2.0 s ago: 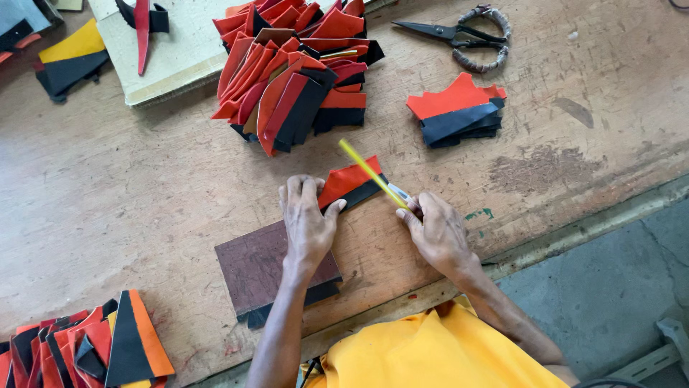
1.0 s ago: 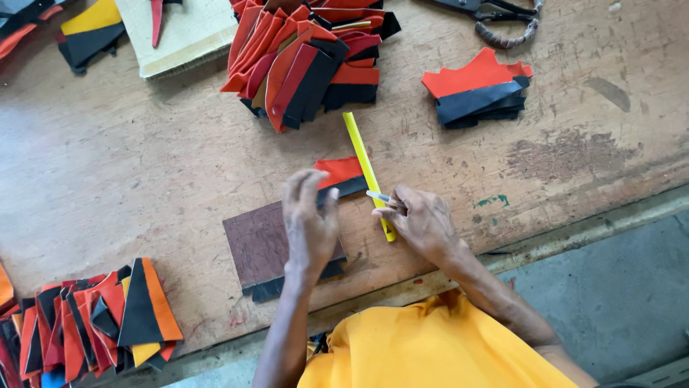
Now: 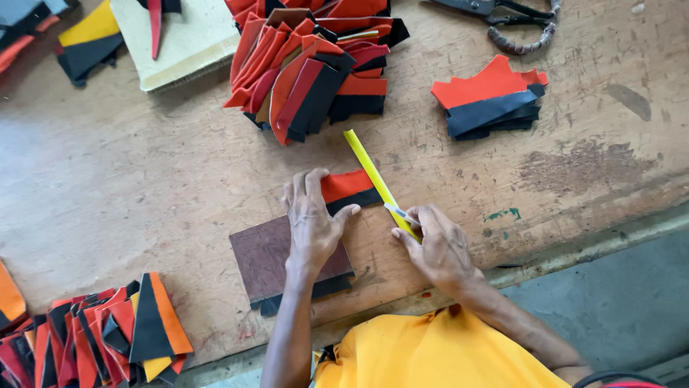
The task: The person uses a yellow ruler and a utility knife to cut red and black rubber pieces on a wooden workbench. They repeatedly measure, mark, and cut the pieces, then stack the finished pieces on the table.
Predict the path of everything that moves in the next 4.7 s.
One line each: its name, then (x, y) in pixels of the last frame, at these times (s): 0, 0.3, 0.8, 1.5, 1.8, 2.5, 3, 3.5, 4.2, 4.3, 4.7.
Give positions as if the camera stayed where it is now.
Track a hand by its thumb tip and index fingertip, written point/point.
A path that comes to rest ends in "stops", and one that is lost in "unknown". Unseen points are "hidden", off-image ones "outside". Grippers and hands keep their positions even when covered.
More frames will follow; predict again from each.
yellow ruler: (381, 188) (378, 184) (359, 191) (356, 184) (373, 176) (333, 202) (353, 203) (350, 208) (350, 203) (355, 206) (353, 208)
pen with clear cap: (404, 216) (398, 211) (384, 197) (371, 200) (386, 198) (381, 252) (387, 219) (388, 218) (389, 229) (385, 234) (380, 248)
red and black rubber piece: (344, 191) (342, 188) (323, 195) (299, 196) (299, 196) (299, 196) (299, 196) (299, 196) (308, 193) (314, 188) (314, 188)
brown rectangular board with black edge: (283, 262) (283, 262) (283, 262) (283, 262) (283, 262) (283, 262) (292, 256) (313, 276) (236, 284) stops
left hand: (355, 210)/(325, 172) (344, 201)/(328, 168) (324, 208)/(308, 177) (308, 197)/(281, 168) (276, 200)/(264, 183) (330, 200)/(336, 186) (309, 231)/(278, 208) (308, 251)/(283, 236) (332, 220)/(328, 182) (327, 218)/(337, 182) (346, 211)/(338, 179)
right hand: (394, 234)/(409, 217) (389, 223)/(401, 199) (372, 218)/(385, 195) (369, 206)/(377, 192) (391, 194)/(393, 187) (362, 242)/(364, 225) (374, 227)/(382, 231) (373, 229)/(383, 229) (375, 232)/(381, 221) (376, 237)/(378, 224) (367, 263)/(371, 230)

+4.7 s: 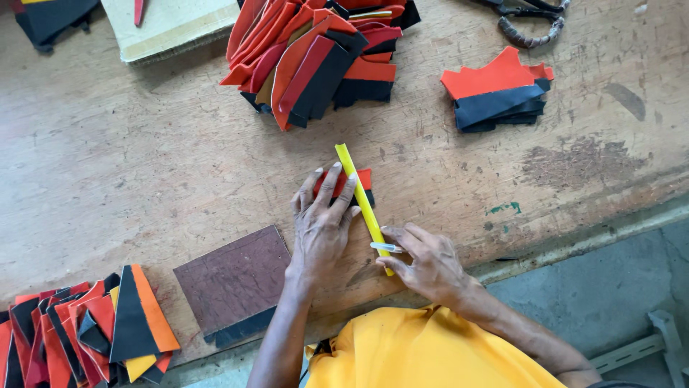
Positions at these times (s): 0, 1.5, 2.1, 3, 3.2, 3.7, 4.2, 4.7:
yellow ruler: (366, 208) (368, 206) (367, 204) (369, 208) (369, 206) (368, 205) (366, 207) (389, 195)
pen with clear cap: (392, 249) (385, 241) (384, 238) (421, 163) (415, 162) (406, 167) (409, 183) (394, 191)
left hand: (358, 210)/(352, 178) (368, 211)/(360, 177) (367, 209)/(359, 174) (368, 212)/(360, 176) (367, 212)/(360, 175) (367, 210)/(358, 174) (365, 213)/(357, 178) (333, 220)/(293, 190)
right hand: (379, 264)/(383, 230) (370, 265)/(383, 213) (370, 262)/(381, 211) (387, 165)/(390, 163) (381, 166)/(384, 162) (376, 170)/(379, 167) (377, 185)/(382, 183) (396, 220)/(411, 216)

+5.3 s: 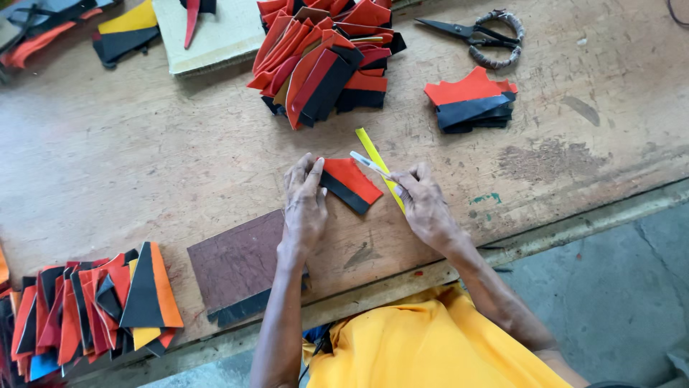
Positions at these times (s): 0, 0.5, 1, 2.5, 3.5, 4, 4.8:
yellow ruler: (388, 179) (405, 170) (405, 170) (384, 166) (398, 143) (401, 139) (352, 181)
pen with clear cap: (376, 168) (397, 213) hidden (397, 188) (406, 149) (408, 145) (366, 216)
red and black rubber piece: (349, 184) (360, 178) (360, 178) (360, 178) (348, 173) (347, 170) (344, 161)
left hand: (322, 190)/(319, 157) (317, 189)/(312, 162) (327, 158)/(322, 135) (359, 132)/(351, 113) (328, 156)/(318, 128) (319, 147)/(312, 129) (316, 171)/(308, 150)
right hand: (397, 189)/(392, 177) (411, 212)/(400, 210) (605, 238)/(586, 259) (404, 192)/(405, 188) (412, 160)/(415, 164) (411, 157)/(413, 161) (383, 240)/(372, 188)

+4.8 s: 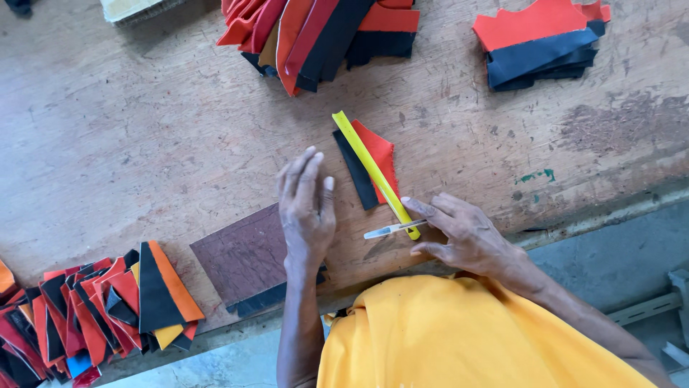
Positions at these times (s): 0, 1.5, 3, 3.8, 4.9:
pen with clear cap: (396, 228) (397, 239) (398, 239) (398, 240) (444, 165)
left hand: (332, 177)/(319, 152) (377, 190)/(369, 153) (366, 186)/(376, 158) (370, 187)/(376, 155) (388, 188)/(369, 147)
right hand: (416, 254)/(404, 197) (412, 245)/(406, 203) (416, 243)/(408, 204) (416, 244)/(409, 206) (411, 181)/(411, 173)

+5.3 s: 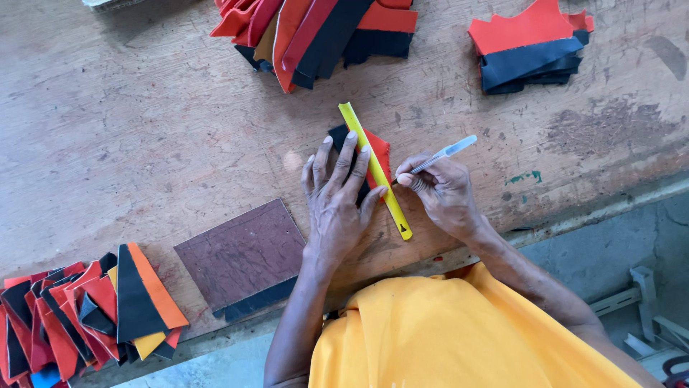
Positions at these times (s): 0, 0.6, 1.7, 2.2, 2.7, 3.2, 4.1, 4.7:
yellow ruler: (376, 170) (376, 170) (374, 172) (375, 173) (434, 118) (436, 115) stops
pen with clear cap: (435, 160) (439, 159) (408, 115) (385, 145) (455, 132) (462, 128) (457, 128) (453, 127)
red and black rubber piece: (363, 163) (363, 162) (361, 164) (361, 168) (371, 163) (349, 150) (357, 163) (344, 164)
left hand: (384, 190)/(365, 149) (385, 190)/(365, 147) (383, 191)/(363, 146) (359, 172)/(340, 138) (357, 170)/(343, 167) (308, 125)/(317, 130) (335, 153)/(352, 137) (272, 148)/(267, 144)
right hand: (400, 179)/(402, 171) (401, 178)/(402, 171) (376, 137)/(378, 133) (385, 182)/(402, 157) (457, 162)/(470, 158) (463, 152)/(475, 154) (458, 152)/(470, 152) (456, 152)/(468, 152)

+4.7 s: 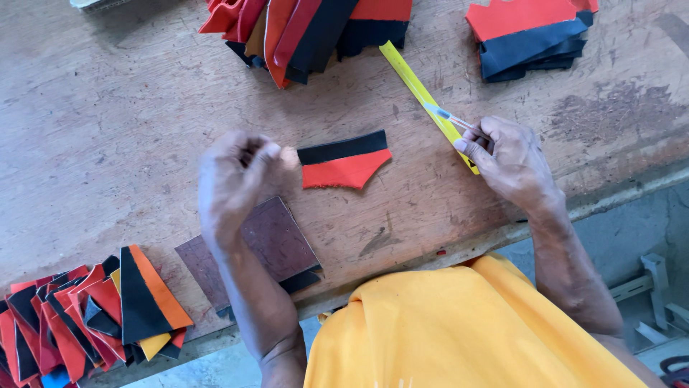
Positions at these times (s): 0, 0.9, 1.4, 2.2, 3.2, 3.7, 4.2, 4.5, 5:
yellow ruler: (432, 107) (434, 110) (439, 109) (394, 179) (396, 179) (395, 178) (395, 178) (396, 176) (438, 116)
pen with clear cap: (454, 120) (457, 124) (464, 125) (400, 213) (399, 218) (398, 219) (399, 219) (401, 215) (446, 149)
red and black rubber piece: (344, 161) (356, 157) (365, 174) (382, 167) (380, 169) (380, 168) (380, 168) (381, 168) (362, 168)
left hand: (274, 147)/(269, 143) (305, 111)/(311, 105) (320, 187)/(313, 181) (391, 185)/(381, 147) (388, 187)/(375, 149) (387, 187)/(376, 150) (387, 187)/(376, 151) (390, 186)/(379, 147) (332, 171)/(332, 157)
right hand: (459, 145)/(470, 145) (461, 147)/(473, 148) (465, 145)/(478, 149) (407, 247)/(421, 204) (413, 239)/(417, 200) (412, 239)/(416, 204) (411, 240)/(415, 204) (411, 235)/(420, 199) (455, 165)/(470, 159)

